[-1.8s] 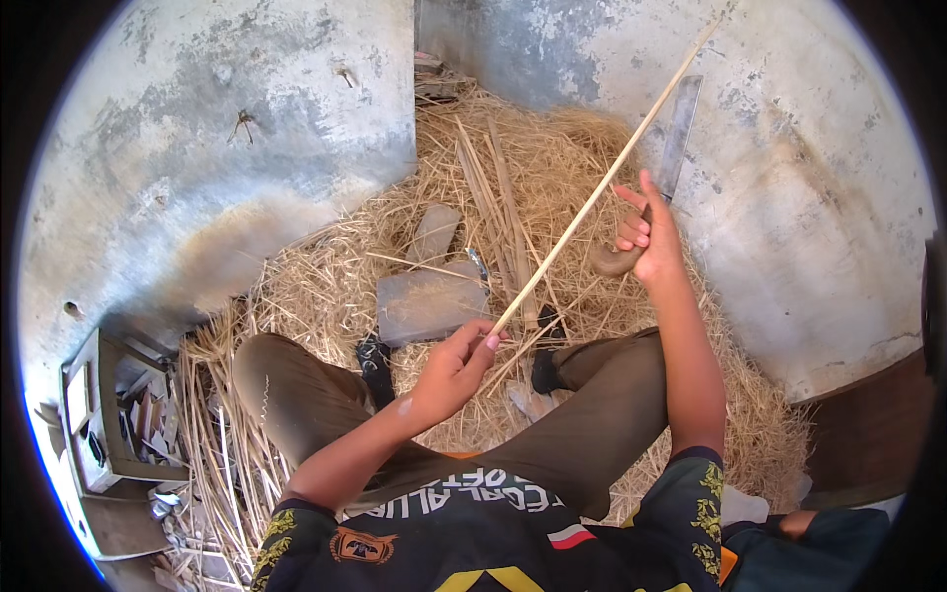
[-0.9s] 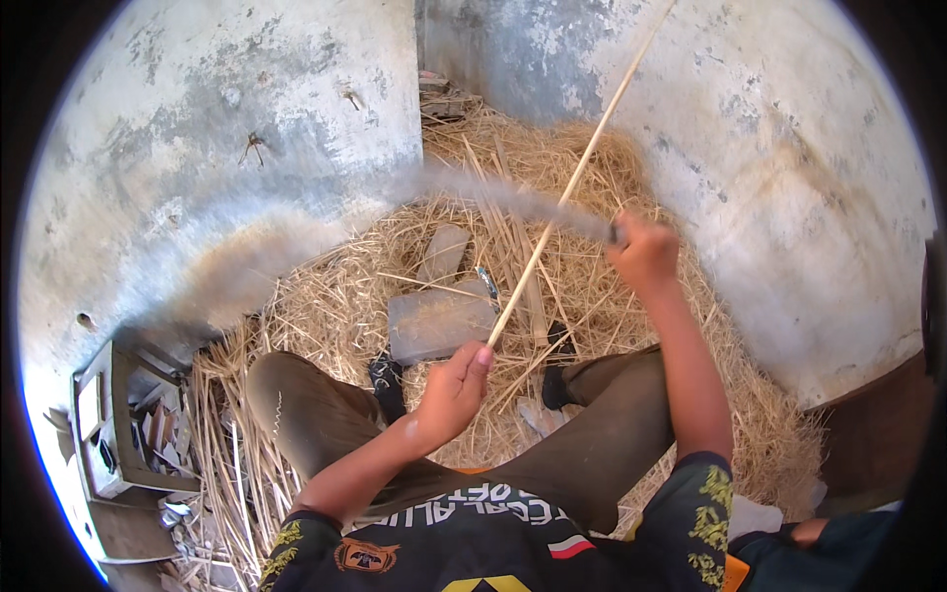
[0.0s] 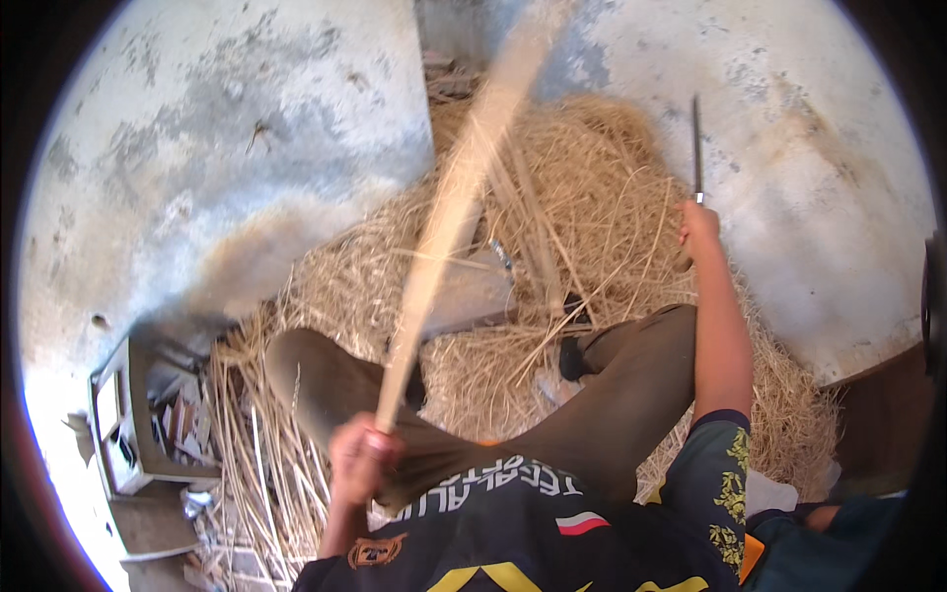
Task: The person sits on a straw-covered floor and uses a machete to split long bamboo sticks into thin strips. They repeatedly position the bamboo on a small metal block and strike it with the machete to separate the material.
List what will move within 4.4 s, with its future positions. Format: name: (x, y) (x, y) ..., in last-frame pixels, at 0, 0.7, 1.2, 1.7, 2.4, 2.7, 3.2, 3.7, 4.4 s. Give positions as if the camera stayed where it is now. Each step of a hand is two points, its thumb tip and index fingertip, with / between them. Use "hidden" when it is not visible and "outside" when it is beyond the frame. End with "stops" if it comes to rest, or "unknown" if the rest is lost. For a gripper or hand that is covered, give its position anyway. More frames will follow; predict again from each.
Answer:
machete with curved wooden handle: (698, 181) (717, 211) (700, 220) (700, 216) (686, 217) (689, 217) (669, 223) (669, 216) (674, 222)
thin shaved bamboo strip: (456, 200) (197, 355) (247, 322) (291, 326) (280, 321) hidden hidden hidden hidden
left hand: (375, 431)/(390, 441) (313, 472)/(294, 469) (301, 396)/(292, 387) (305, 446)/(298, 439) (264, 413)/(250, 409) (322, 236)/(318, 225) (548, 292)/(536, 280) (550, 295)/(547, 302) (514, 315)/(517, 306)
right hand: (679, 204)/(682, 212) (696, 204)/(711, 215) (689, 210)/(708, 232) (690, 210)/(710, 232) (677, 209)/(699, 229) (678, 209)/(699, 229) (652, 217)/(673, 234) stops

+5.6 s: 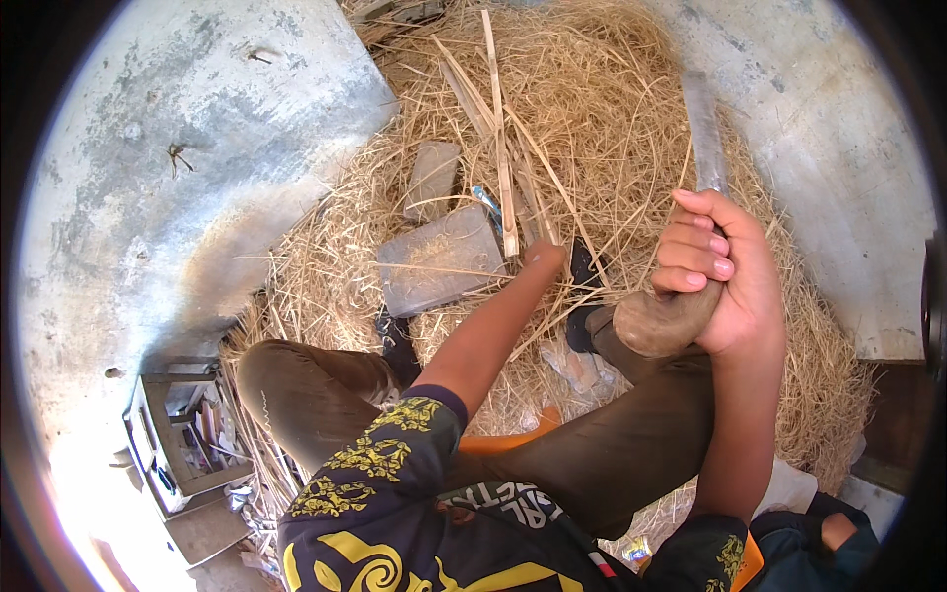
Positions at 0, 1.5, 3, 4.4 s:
machete with curved wooden handle: (709, 185) (739, 209) (734, 129) (453, 103)
long bent bamboo stick: (528, 178) (662, 268) outside (325, 160)
left hand: (558, 254)/(552, 254) (685, 439)/(674, 392) (646, 388)/(651, 311) (388, 360)/(406, 293)
right hand: (687, 194)/(716, 222) (705, 190)/(724, 210) (693, 118)/(669, 118) (388, 107)/(397, 105)

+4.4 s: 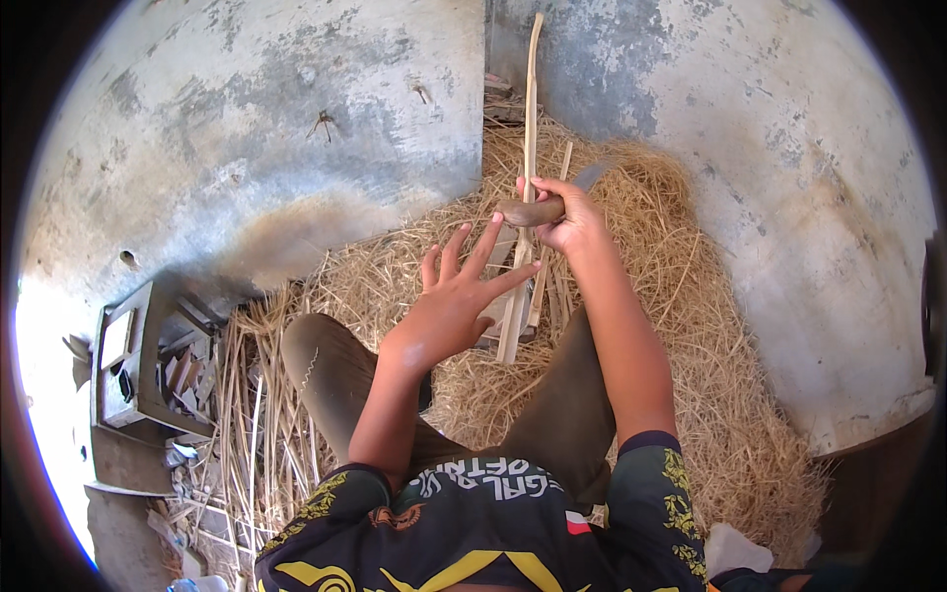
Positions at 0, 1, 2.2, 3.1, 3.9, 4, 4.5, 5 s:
machete with curved wooden handle: (568, 192) (510, 216) (524, 190) (615, 202) (604, 221) (597, 229) (583, 228) (536, 250)
long bent bamboo stick: (530, 185) (364, 178) (464, 191) (544, 221) (401, 232) (344, 226) (419, 226) (454, 200)
left hand: (483, 324)/(529, 274) (336, 35)/(364, 47) outside/(508, 39) (498, 300)/(498, 290) (353, 211)/(391, 234) (343, 189)/(370, 225) (433, 161)/(422, 204) (473, 123)/(458, 168)
right hand: (536, 179)/(534, 180) (494, 257)/(500, 257) (484, 243)/(489, 235) (593, 172)/(602, 180) (607, 189)/(602, 204) (596, 200)/(598, 211) (556, 248)/(565, 253) (513, 296)/(522, 313)

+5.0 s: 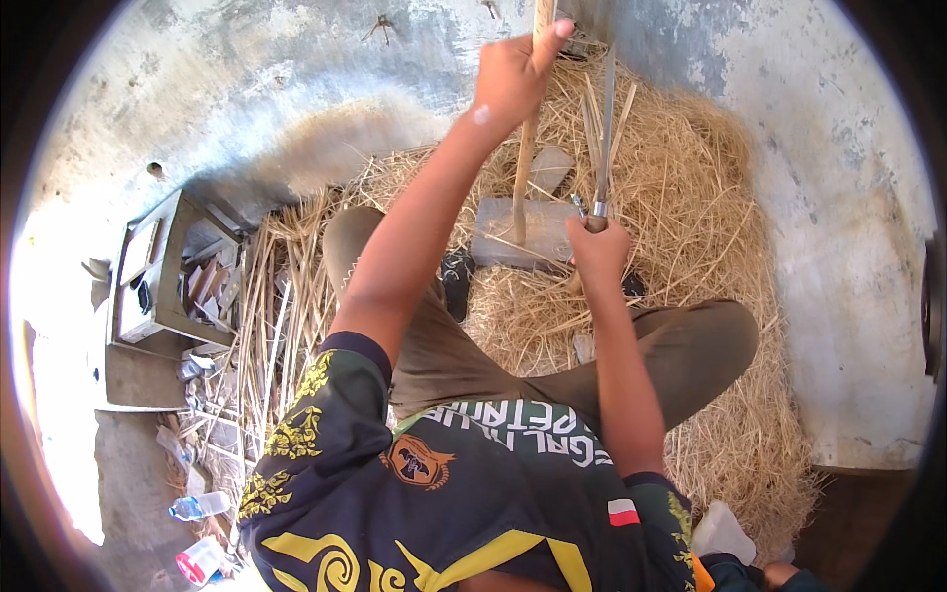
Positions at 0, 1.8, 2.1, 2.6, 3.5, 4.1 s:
machete with curved wooden handle: (604, 175) (547, 245) (704, 171) (567, 215) (542, 246) (534, 260)
long bent bamboo stick: (533, 104) (521, 141) (514, 141) (492, 132) (500, 133) (505, 135)
left hand: (565, 30)/(539, 74) (534, 16)/(545, 62) (508, 22)/(525, 65) (467, 22)/(489, 58) (477, 23)/(498, 58) (487, 17)/(507, 52)
right hand: (574, 217)/(581, 236) (533, 271)/(545, 281) (650, 188)/(647, 213) (553, 261)/(560, 276) (532, 275)/(551, 281) (529, 303)/(534, 312)

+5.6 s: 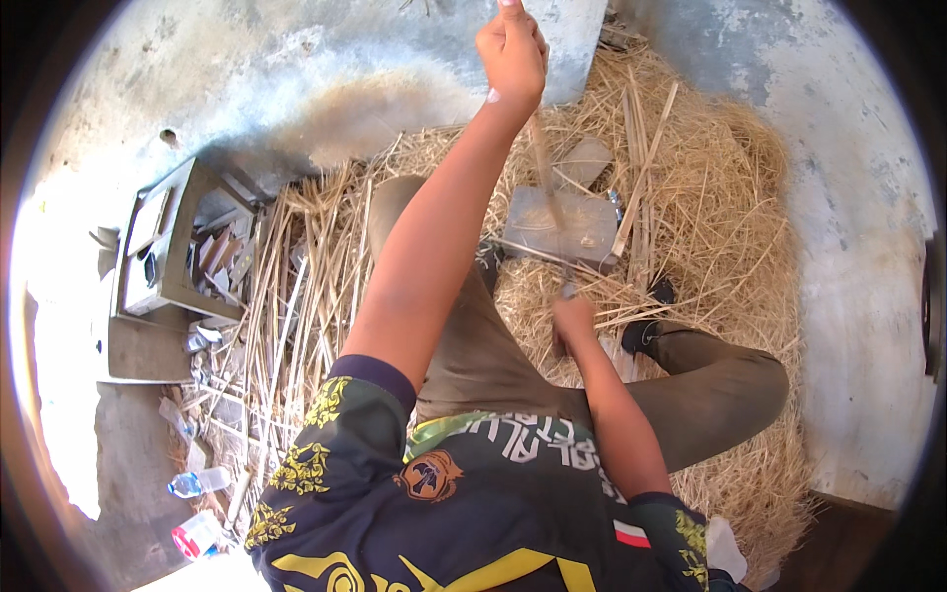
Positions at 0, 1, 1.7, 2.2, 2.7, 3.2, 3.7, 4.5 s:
machete with curved wooden handle: (564, 266) (558, 259) (563, 276) (708, 177) (550, 245) (572, 251) (759, 169) (561, 253)
long bent bamboo stick: (534, 126) (529, 45) (551, 81) (534, 91) (493, 79) (557, 78) (584, 96) (574, 89)
left hand: (495, 1)/(519, 39) outside outside outside outside outside outside outside
right hand: (564, 284)/(564, 298) (551, 292)/(552, 308) (555, 315)/(561, 324) (623, 205)/(615, 220) (541, 292)/(547, 301) (561, 289)/(559, 304) (707, 185)/(700, 207) (550, 287)/(556, 301)

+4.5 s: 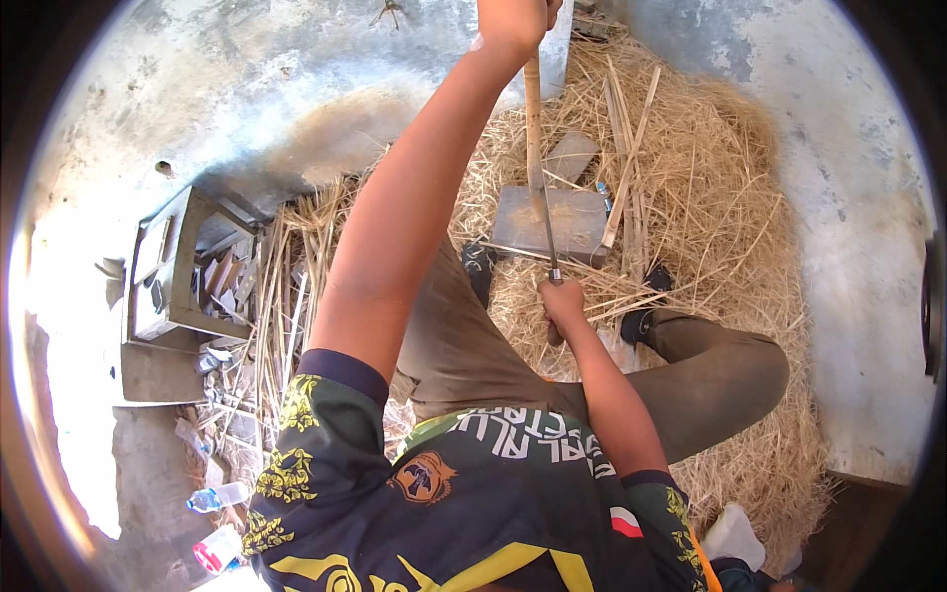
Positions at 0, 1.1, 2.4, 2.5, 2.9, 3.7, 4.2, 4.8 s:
machete with curved wooden handle: (550, 249) (542, 250) (541, 250) (545, 247) (674, 118) (560, 258) (562, 250) (577, 245)
long bent bamboo stick: (531, 86) (503, 81) (492, 87) (495, 82) (508, 93) (509, 81) (523, 84) (534, 102)
right hand: (542, 284)/(549, 297) (539, 295)/(544, 306) (530, 294)/(537, 302) (534, 290)/(542, 297) (595, 164)/(593, 174) (551, 293)/(552, 302) (545, 282)/(562, 288) (571, 254)/(575, 265)

